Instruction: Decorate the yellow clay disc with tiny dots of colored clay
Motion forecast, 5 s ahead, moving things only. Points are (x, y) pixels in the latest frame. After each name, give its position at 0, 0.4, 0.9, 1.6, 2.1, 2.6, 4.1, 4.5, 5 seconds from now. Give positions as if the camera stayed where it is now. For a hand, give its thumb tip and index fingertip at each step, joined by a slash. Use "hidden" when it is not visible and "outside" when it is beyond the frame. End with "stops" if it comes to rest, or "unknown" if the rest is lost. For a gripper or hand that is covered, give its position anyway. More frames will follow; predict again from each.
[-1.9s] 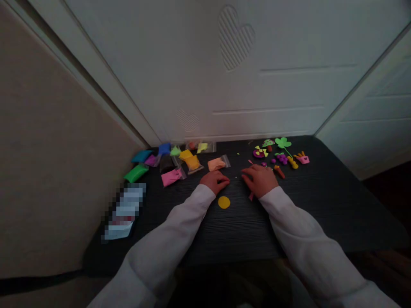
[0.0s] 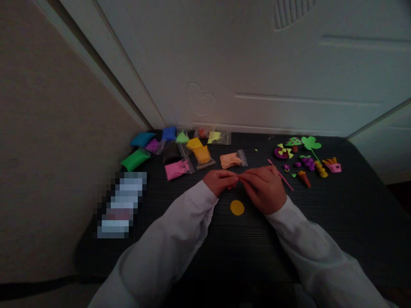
left hand: (239, 179)/(240, 179) (239, 179)/(240, 179) (238, 176)/(237, 177) (238, 178)/(239, 177) (239, 176)/(238, 176) (238, 175)/(234, 173) stops
right hand: (244, 183)/(239, 177) (245, 181)/(241, 178) (256, 175)/(254, 172) (246, 182)/(241, 177) (253, 180)/(251, 179) (249, 183)/(248, 182) (250, 181)/(247, 179) (252, 178)/(249, 177) (247, 179)/(250, 177)

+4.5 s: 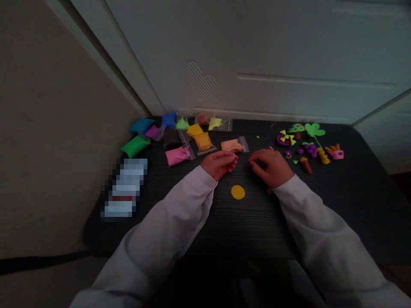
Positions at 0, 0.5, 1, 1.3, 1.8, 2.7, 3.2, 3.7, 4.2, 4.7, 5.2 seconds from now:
left hand: (236, 158)/(235, 157) (237, 158)/(235, 157) (237, 158)/(235, 156) (237, 159)/(237, 159) (241, 166)/(241, 166) (240, 161)/(241, 162) (239, 160)/(240, 162) (239, 161)/(240, 162) (238, 160)/(239, 162) (236, 159)/(236, 160) (234, 160)/(234, 160)
right hand: (252, 164)/(249, 163) (248, 164)/(250, 163) (244, 169)/(243, 167) (253, 162)/(248, 159) (245, 168)/(240, 162) (262, 155)/(257, 158) (279, 148)/(273, 155) (278, 151)/(271, 156) (283, 152)/(282, 153) (275, 146)/(272, 158) (274, 154)/(269, 161)

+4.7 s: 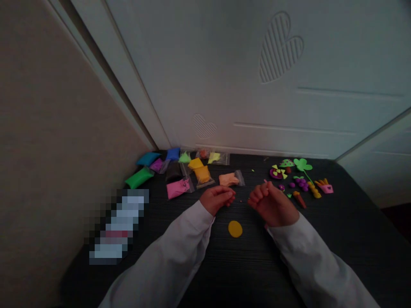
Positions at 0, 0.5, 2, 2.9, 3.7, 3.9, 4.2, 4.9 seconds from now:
left hand: (234, 194)/(234, 194) (232, 195)/(232, 194) (232, 192)/(233, 192) (230, 188)/(233, 190) stops
right hand: (267, 185)/(266, 196) (268, 192)/(264, 199) (272, 202)/(269, 201) (246, 229)/(242, 224) (245, 228)/(241, 224) (245, 228)/(239, 224) (245, 228)/(239, 224) (238, 232)/(234, 229)

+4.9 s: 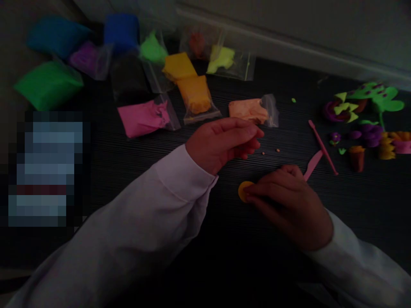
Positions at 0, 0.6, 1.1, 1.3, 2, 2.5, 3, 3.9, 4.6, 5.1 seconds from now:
long pink sculpting tool: (323, 147) (323, 147) (323, 147) (323, 147) (323, 147) (323, 145) (323, 144) (325, 180) (306, 217) (300, 211)
left hand: (259, 125)/(260, 135) (258, 127)/(260, 135) (261, 127)/(261, 136) (260, 126)/(263, 137) (261, 125)/(262, 136) (257, 127)/(261, 135) (258, 126)/(261, 135) (258, 127)/(262, 135) (259, 125)/(264, 135) (248, 110)/(253, 130)
right hand: (252, 198)/(246, 193) (249, 198)/(243, 191) (262, 207)/(252, 199) (261, 207)/(251, 198) (262, 205)/(250, 194) (323, 152)/(331, 139) (325, 145)/(331, 142) (292, 186)/(289, 179) (263, 204)/(255, 208) (260, 202)/(251, 202)

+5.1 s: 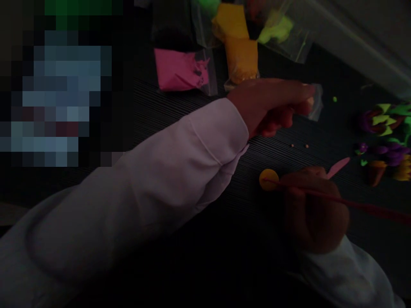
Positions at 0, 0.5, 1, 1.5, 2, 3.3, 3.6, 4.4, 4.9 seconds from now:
long pink sculpting tool: (344, 202) (335, 199) (341, 204) (338, 205) (339, 203) (345, 206) (338, 205) (332, 206) (337, 203)
right hand: (285, 190)/(277, 187) (285, 190)/(277, 189) (287, 192)/(279, 191) (287, 192)/(279, 189) (288, 192)/(281, 190) (294, 193)/(287, 191) (287, 192)/(280, 190) (284, 192)/(276, 189) (288, 192)/(282, 188)

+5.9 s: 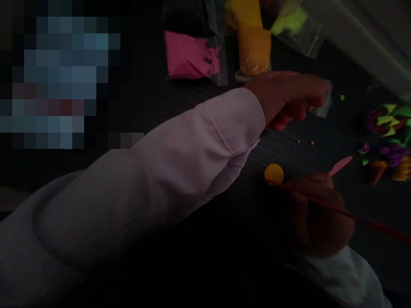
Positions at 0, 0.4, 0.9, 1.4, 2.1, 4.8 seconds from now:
long pink sculpting tool: (344, 212) (335, 211) (335, 221) (325, 212) (327, 215) hidden
left hand: (328, 83)/(321, 107) (327, 82)/(321, 106) (330, 81)/(320, 103) (322, 80)/(318, 103) (313, 81)/(317, 106) (327, 77)/(319, 106)
right hand: (288, 195)/(285, 190) (287, 196)/(283, 191) (293, 200)/(284, 197) (293, 205)/(288, 197) (294, 205)/(288, 198) unknown

